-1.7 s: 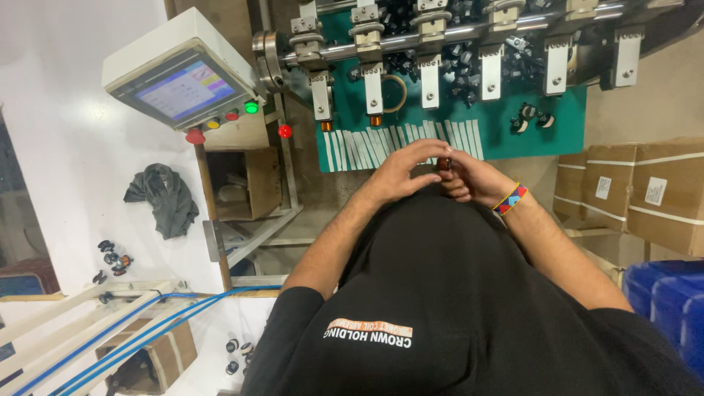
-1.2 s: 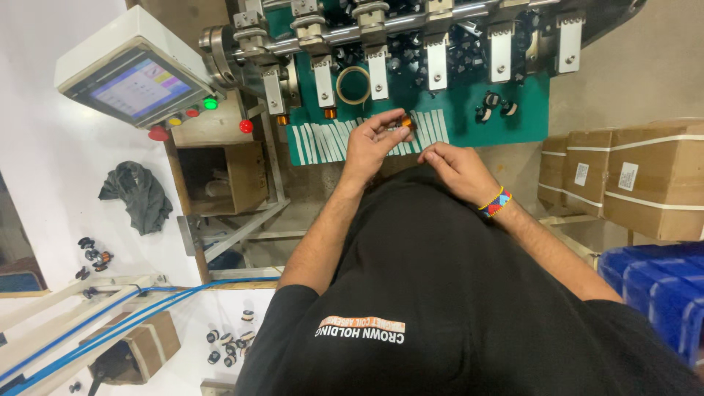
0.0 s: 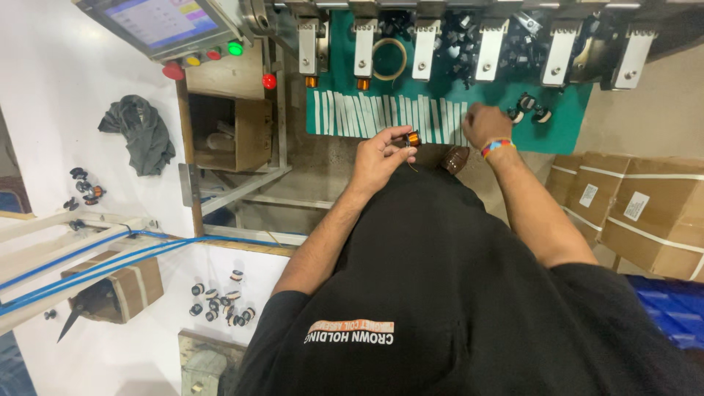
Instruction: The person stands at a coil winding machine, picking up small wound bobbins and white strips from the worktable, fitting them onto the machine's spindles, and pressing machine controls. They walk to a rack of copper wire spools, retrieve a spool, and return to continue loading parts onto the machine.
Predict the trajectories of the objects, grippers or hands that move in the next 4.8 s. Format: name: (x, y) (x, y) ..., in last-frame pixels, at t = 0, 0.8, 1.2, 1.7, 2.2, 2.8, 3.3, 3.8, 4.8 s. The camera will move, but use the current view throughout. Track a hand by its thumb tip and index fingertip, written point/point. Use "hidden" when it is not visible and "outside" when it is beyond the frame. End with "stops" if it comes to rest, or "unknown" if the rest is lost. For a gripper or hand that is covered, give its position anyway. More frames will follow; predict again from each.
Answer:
black bobbin wound with copper wire: (410, 140) (437, 124) (450, 121) (466, 130) (445, 135) (444, 143) (505, 109) stops
black bobbin wound with copper wire: (363, 84) (363, 84) (363, 84) (363, 84) (363, 84) (363, 84) (363, 84) (363, 84) (392, 136)
white tape strip: (464, 123) (444, 143) (462, 140) (469, 130) (449, 137) (445, 143) (509, 109) stops
left hand: (411, 150)/(410, 128) (438, 136)/(445, 112) (453, 133)/(458, 107) (453, 129)/(467, 121) (443, 153)/(453, 107) (432, 137)/(425, 121) (363, 35)/(355, 30) (318, 78)/(318, 76) (390, 150)/(397, 125)
right hand: (462, 115)/(466, 115) (449, 158)/(449, 159) (475, 139)/(470, 149) (486, 129)/(487, 123) (459, 134)/(458, 130) (450, 149)/(452, 135) (477, 129)/(479, 113) (458, 170)/(458, 161) (410, 118)/(411, 145)

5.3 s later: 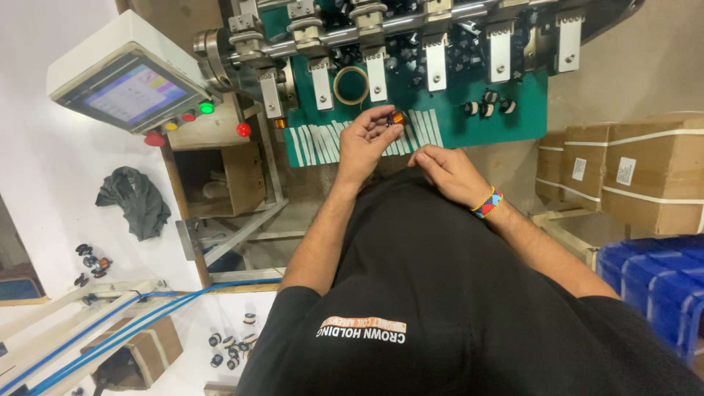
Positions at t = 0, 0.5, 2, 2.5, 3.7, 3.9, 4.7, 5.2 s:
black bobbin wound with copper wire: (396, 118) (424, 125) (395, 141) (422, 138) (379, 150) (402, 163) (455, 115) (455, 115)
white tape strip: (437, 128) (437, 128) (405, 153) (430, 143) (383, 150) (404, 162) (457, 115) (457, 115)
left hand: (402, 133)/(399, 111) (420, 137)/(412, 115) (401, 152)/(392, 121) (423, 146)/(421, 122) (382, 160)/(373, 130) (402, 167)/(402, 152) (267, 91)/(263, 87) (300, 128)/(304, 128)
right hand: (419, 154)/(415, 165) (421, 156)/(421, 168) (413, 148)/(411, 133) (440, 162)/(440, 160) (386, 165)/(381, 146) (405, 171)/(403, 154) (437, 145)/(434, 130) (327, 135)/(327, 127)

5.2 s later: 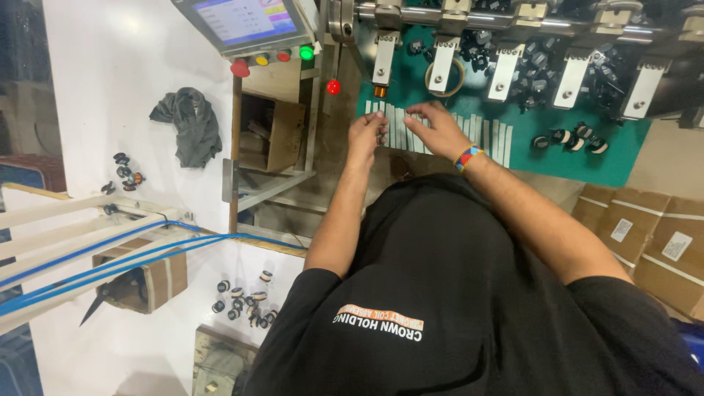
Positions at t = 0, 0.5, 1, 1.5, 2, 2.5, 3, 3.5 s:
black bobbin wound with copper wire: (380, 91) (395, 133) (464, 115) (523, 141) (476, 144) (453, 148) (462, 145) (545, 151)
white tape strip: (508, 145) (508, 145) (508, 145) (508, 145) (508, 145) (508, 145) (484, 165) (516, 172)
left hand: (383, 106)/(386, 106) (386, 139)/(381, 120) (456, 129)/(460, 106) (501, 152)/(504, 129) (461, 157)/(456, 133) (446, 160)/(447, 137) (454, 159)/(458, 136) (513, 164)/(531, 127)
right hand: (410, 121)/(409, 113) (408, 120)/(403, 145) (475, 150)/(462, 163) (506, 167)/(504, 172) (506, 136)/(510, 120) (509, 135)/(510, 125) (485, 166)/(489, 155) (529, 154)/(536, 136)

